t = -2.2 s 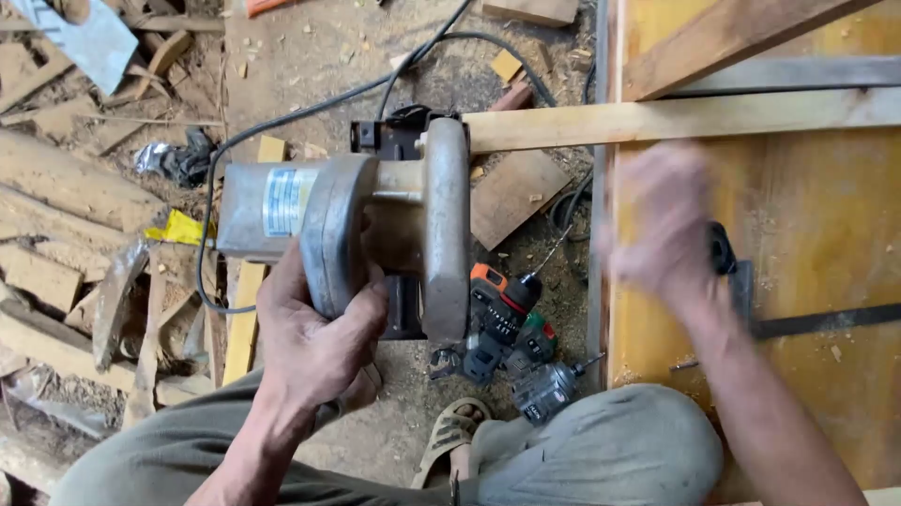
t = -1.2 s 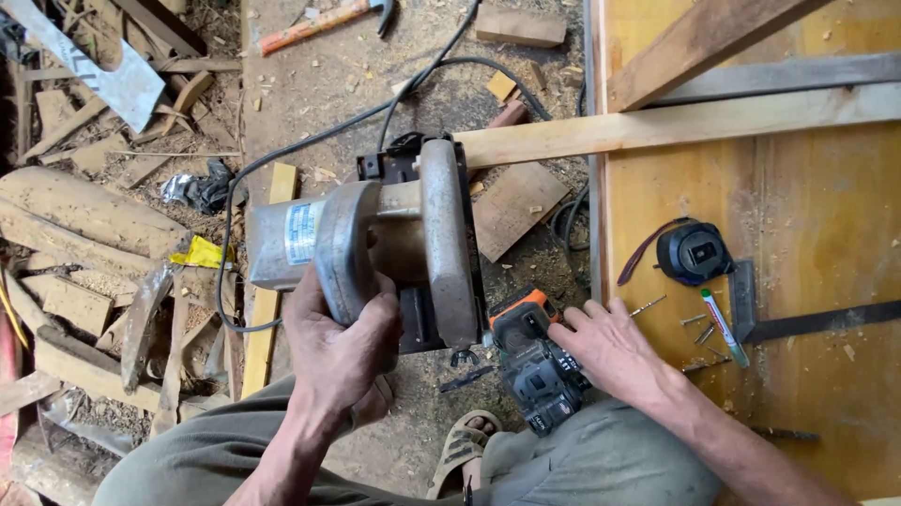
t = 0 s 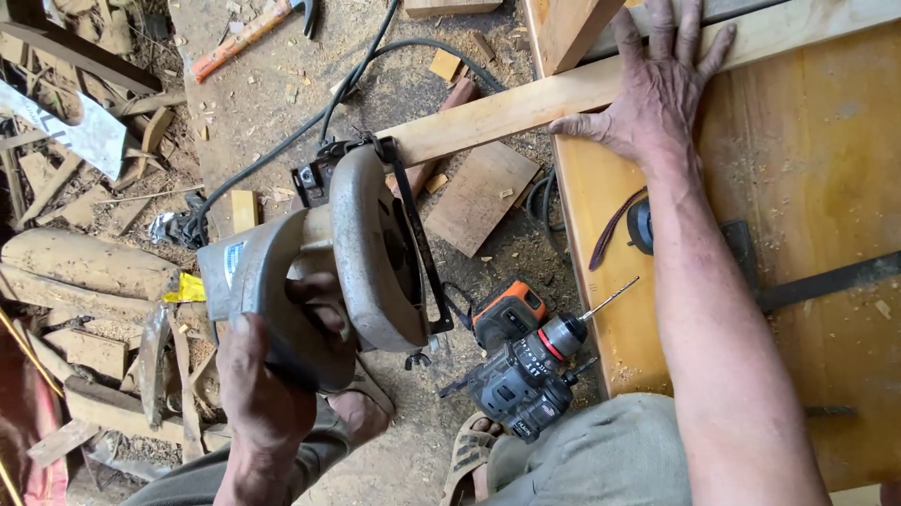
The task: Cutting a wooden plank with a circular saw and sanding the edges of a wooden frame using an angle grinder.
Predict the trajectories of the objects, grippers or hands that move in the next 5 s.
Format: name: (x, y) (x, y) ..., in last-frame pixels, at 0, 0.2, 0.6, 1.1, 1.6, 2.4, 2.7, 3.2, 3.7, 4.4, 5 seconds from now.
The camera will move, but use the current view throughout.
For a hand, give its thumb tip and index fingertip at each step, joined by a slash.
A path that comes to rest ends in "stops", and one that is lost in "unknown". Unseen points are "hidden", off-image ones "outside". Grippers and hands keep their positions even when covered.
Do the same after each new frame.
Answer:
grey metal circular saw: (331, 264) (333, 267) (326, 262) (327, 259) (329, 260) (328, 255) (327, 253) (327, 249) (326, 245) (323, 242) (317, 239)
left hand: (249, 316)/(312, 297) (301, 312)/(303, 295) (320, 308)/(300, 305) (316, 300)/(309, 314) (319, 299)/(305, 302) (319, 297)/(306, 313) (320, 296)/(308, 295) (317, 294)/(309, 302) (315, 287)/(300, 295) (310, 281)/(297, 276) (310, 271)/(294, 271)
right hand: (551, 131)/(617, 5) (553, 132)/(621, 11) (548, 131)/(617, 8) (553, 130)/(620, 9) (557, 133)/(623, 14) (554, 135)/(623, 18) (556, 135)/(624, 20) (557, 133)/(623, 17) (556, 131)/(619, 21) (555, 132)/(623, 20) (559, 138)/(625, 28)

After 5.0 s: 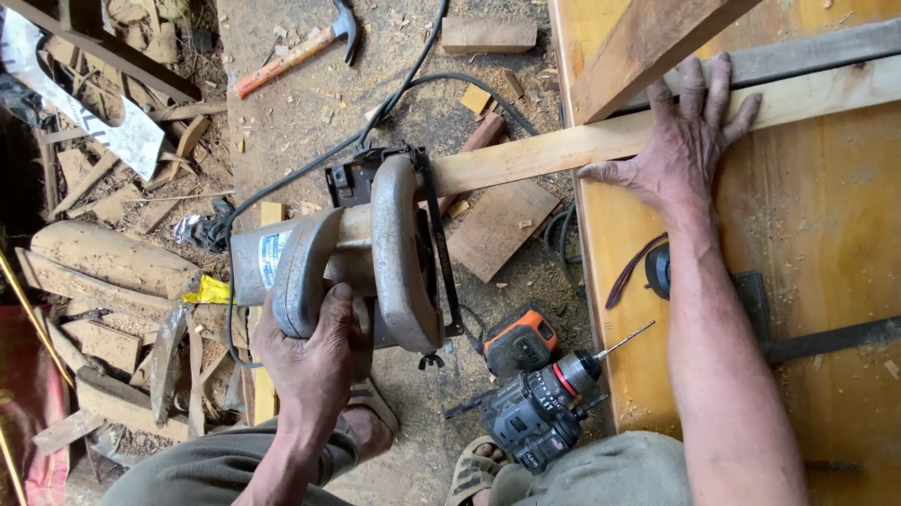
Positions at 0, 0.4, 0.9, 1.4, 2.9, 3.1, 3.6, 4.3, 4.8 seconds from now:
grey metal circular saw: (352, 259) (351, 254) (348, 250) (343, 249) (348, 248) (349, 252) (349, 246) (343, 236) (340, 231)
left hand: (344, 288)/(329, 286) (340, 283)/(326, 278) (336, 276)/(324, 285) (330, 267)/(316, 281) (341, 276)/(323, 272) (342, 286)/(328, 273) (339, 283)/(322, 273) (331, 262)/(315, 269) (324, 253)/(311, 262)
right hand: (581, 177)/(650, 80) (584, 178)/(652, 84) (584, 177)/(654, 88) (581, 177)/(655, 87) (578, 177)/(658, 100) (578, 177)/(661, 94) (579, 176)/(660, 85) (583, 178)/(655, 84) (581, 178)/(653, 89)

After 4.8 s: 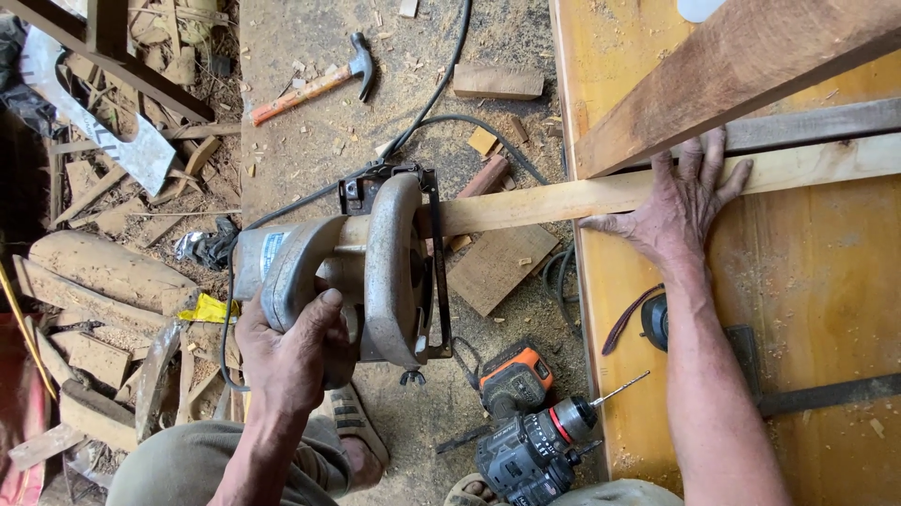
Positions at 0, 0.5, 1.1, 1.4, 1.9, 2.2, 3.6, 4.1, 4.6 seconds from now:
grey metal circular saw: (349, 270) (347, 261) (319, 281) (223, 328) (247, 169) (298, 40) (347, 27) stops
long pale wooden plank: (673, 184) (679, 185) (670, 193) (644, 194) (651, 204) (656, 205) (627, 192) (591, 252) (720, 359)
left hand: (334, 294)/(320, 301) (332, 273)/(316, 288) (296, 292)/(286, 280) (219, 348)/(219, 317) (223, 175)/(223, 155) (271, 16)/(265, 18) (458, 241)/(463, 195) (303, 255)/(307, 230) (325, 269)/(314, 246)
right hand: (581, 226)/(651, 148) (589, 223)/(648, 139) (599, 228)/(662, 143) (594, 229)/(681, 140) (590, 231)/(686, 159) (590, 233)/(668, 152) (576, 209)/(634, 180) (628, 222)/(635, 218) (672, 340)/(719, 306)

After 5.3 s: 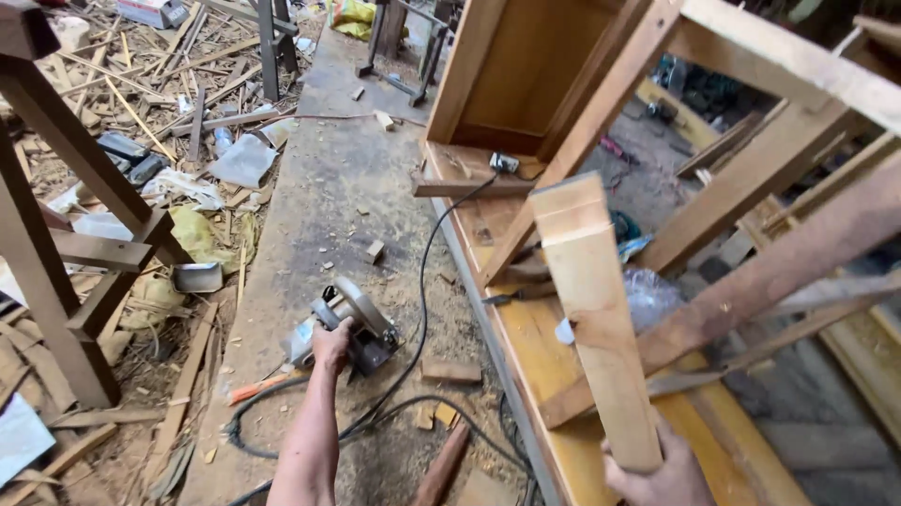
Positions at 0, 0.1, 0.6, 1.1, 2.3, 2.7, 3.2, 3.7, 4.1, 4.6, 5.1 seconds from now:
grey metal circular saw: (345, 326) (342, 323) (340, 412) outside (472, 465) (464, 468) (456, 461) (457, 460) (460, 448) (470, 426) (419, 413)
long pale wooden plank: (612, 365) (609, 360) (651, 447) (607, 448) (624, 453) (622, 455) (623, 454) (626, 456) (627, 456) (625, 455) (618, 452)
left hand: (349, 318)/(330, 318) (347, 319)/(334, 315) (351, 407)/(349, 398) outside/(408, 496) (498, 456)/(489, 461) (492, 467)/(474, 474) (481, 470)/(462, 473) (488, 462)/(462, 454) (486, 446)/(470, 445) (498, 414)/(475, 417) (434, 413)/(416, 395)
right hand: (607, 459)/(618, 443) (626, 461)/(640, 429) (672, 477)/(652, 435) (618, 463)/(598, 433) (577, 466)/(594, 438) stops

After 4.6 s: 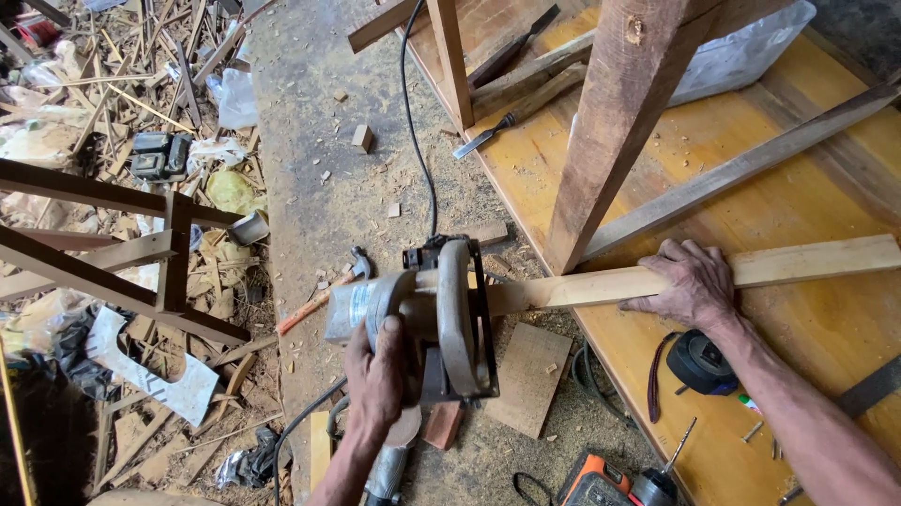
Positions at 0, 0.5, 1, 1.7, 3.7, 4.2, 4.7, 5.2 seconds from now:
grey metal circular saw: (422, 319) (387, 315) (331, 232) (347, 222) stops
long pale wooden plank: (690, 275) (680, 274) (668, 273) (682, 274) hidden hidden hidden hidden
left hand: (389, 322)/(404, 317) (363, 324)/(352, 308) (304, 226)/(298, 225) (315, 307)/(310, 299) unknown
right hand: (625, 315)/(641, 264) (626, 310)/(646, 264) (625, 302)/(651, 260) (640, 302)/(667, 252) unknown

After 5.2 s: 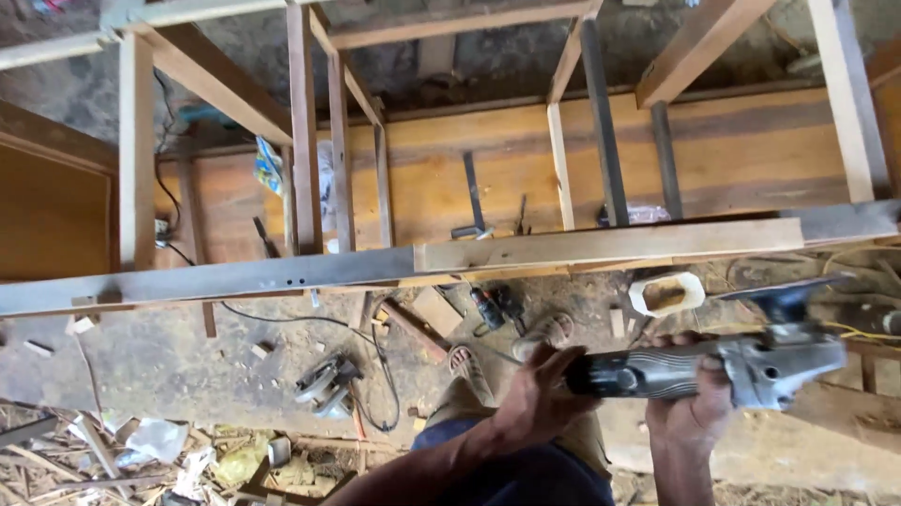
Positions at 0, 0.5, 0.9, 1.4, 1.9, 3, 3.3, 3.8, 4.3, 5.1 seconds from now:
long pale wooden plank: (608, 245) (608, 245) (593, 250) (598, 260) (607, 251) (590, 249) (585, 254) (594, 255) (598, 251) (571, 253)
angle grinder with sanding disc: (704, 368) (747, 358) (609, 277) (800, 263) (859, 275) (576, 252) (719, 273) (838, 282) (634, 254) (524, 275)
left hand: (598, 401)/(584, 348) (560, 355)/(563, 329) (476, 276)/(460, 244) (477, 278)/(462, 246) (485, 273)/(464, 238) (478, 268)/(460, 242) (476, 272)/(460, 244) (481, 270)/(458, 243) (477, 272)/(458, 243) (415, 283)/(415, 248)
right hand: (696, 362)/(697, 338) (714, 356)/(741, 342) (580, 307)/(589, 300) (734, 278)/(749, 281) (812, 288)/(823, 280) (556, 295)/(578, 293) (675, 280)/(697, 294) (797, 293)/(814, 281) (615, 288)/(629, 284) (514, 308)/(545, 312)

